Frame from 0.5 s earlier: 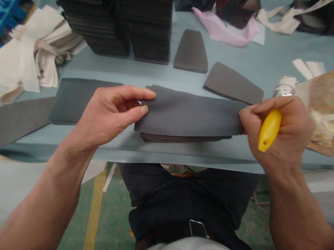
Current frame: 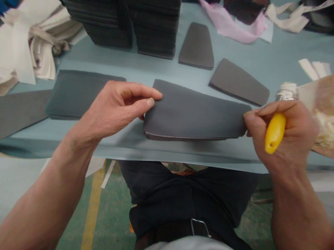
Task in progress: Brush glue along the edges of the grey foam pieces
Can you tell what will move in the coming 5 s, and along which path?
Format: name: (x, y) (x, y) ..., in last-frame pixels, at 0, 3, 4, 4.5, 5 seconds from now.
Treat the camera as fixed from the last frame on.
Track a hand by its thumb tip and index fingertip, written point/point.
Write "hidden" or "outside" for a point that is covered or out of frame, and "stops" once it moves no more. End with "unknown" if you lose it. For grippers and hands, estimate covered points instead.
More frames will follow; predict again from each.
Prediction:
yellow-handled glue brush: (279, 119) (285, 111) (243, 80) (305, 57) (307, 34)
large dark grey fabric panel: (192, 115) (168, 117) (168, 117) hidden hidden
left hand: (158, 105)/(161, 100) (210, 61)/(186, 66) (212, 77)/(210, 78) (207, 78)/(213, 78) (208, 77)/(214, 77)
right hand: (243, 117)/(257, 115) (269, 100)/(266, 106) (231, 82)/(233, 77) (295, 44)/(284, 41) (313, 12)/(282, 45)

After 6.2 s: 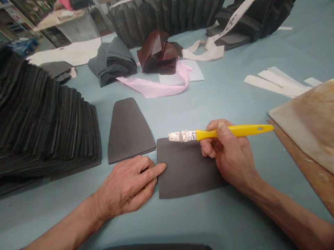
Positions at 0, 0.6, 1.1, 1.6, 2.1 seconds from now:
yellow-handled glue brush: (221, 133) (219, 133) (203, 125) (192, 123) (242, 137)
right hand: (220, 120)/(208, 131) (221, 119)/(207, 130) (192, 117)/(190, 125) (183, 112)/(190, 117) (240, 118)/(244, 130)

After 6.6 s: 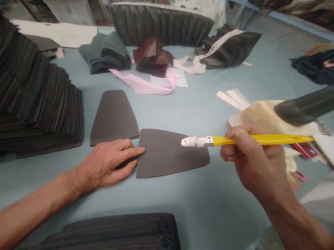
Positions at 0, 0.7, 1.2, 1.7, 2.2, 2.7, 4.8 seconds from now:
yellow-handled glue brush: (245, 140) (176, 119) (175, 115) (174, 109) (169, 112) (171, 114) (261, 133)
right hand: (233, 129)/(229, 142) (160, 112)/(169, 123) (160, 103)/(168, 117) (164, 94)/(165, 113) (153, 97)/(160, 118) (155, 102)/(162, 119) (247, 119)/(239, 134)

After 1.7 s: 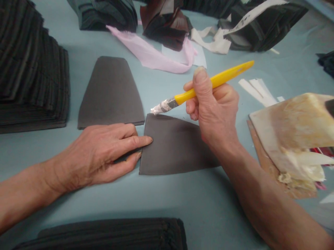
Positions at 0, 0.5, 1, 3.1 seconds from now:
yellow-handled glue brush: (202, 87) (197, 88) (200, 93) (329, 135)
right hand: (195, 56)/(184, 93) (181, 57)/(177, 98) (184, 64)/(181, 100) (317, 111)/(284, 132)

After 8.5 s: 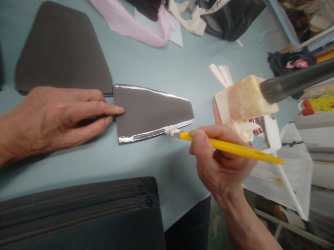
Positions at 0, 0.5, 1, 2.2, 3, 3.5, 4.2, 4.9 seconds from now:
yellow-handled glue brush: (222, 146) (199, 159) (175, 161) (167, 143) (164, 146) (169, 142) (198, 88) (204, 89)
left hand: (107, 123)/(121, 112) (107, 123)/(122, 112) (109, 121)/(123, 112) (103, 119)/(123, 114) (103, 118)/(123, 115) (101, 117)/(121, 114) stops
right hand: (191, 132)/(191, 141) (160, 142)/(161, 150) (130, 149)/(134, 158) (151, 132)/(152, 147) (155, 135)/(154, 150) (165, 131)/(159, 147) (195, 72)/(185, 90) (198, 76)/(190, 89)

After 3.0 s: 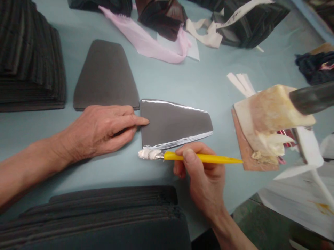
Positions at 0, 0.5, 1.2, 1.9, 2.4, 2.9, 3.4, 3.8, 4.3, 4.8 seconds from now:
yellow-handled glue brush: (190, 158) (194, 153) (223, 102) (228, 103) (235, 107) (237, 114) (236, 110) (233, 108) (230, 109) (231, 110)
left hand: (132, 128)/(147, 124) (130, 127)/(146, 124) (128, 129)/(145, 124) (129, 129)/(147, 124) (131, 128)/(146, 124) (132, 128)/(142, 117) (165, 150)/(159, 124) (160, 143)/(159, 122) (160, 144)/(159, 130) (160, 140)/(156, 131)
right hand: (181, 147)/(179, 160) (191, 143)/(183, 157) (220, 88)/(208, 103) (222, 91)/(212, 101) (226, 96)/(219, 101) (226, 109)/(223, 107) (226, 108)/(220, 104) (221, 102)/(217, 102) (218, 105)/(217, 102) (225, 107)/(215, 104)

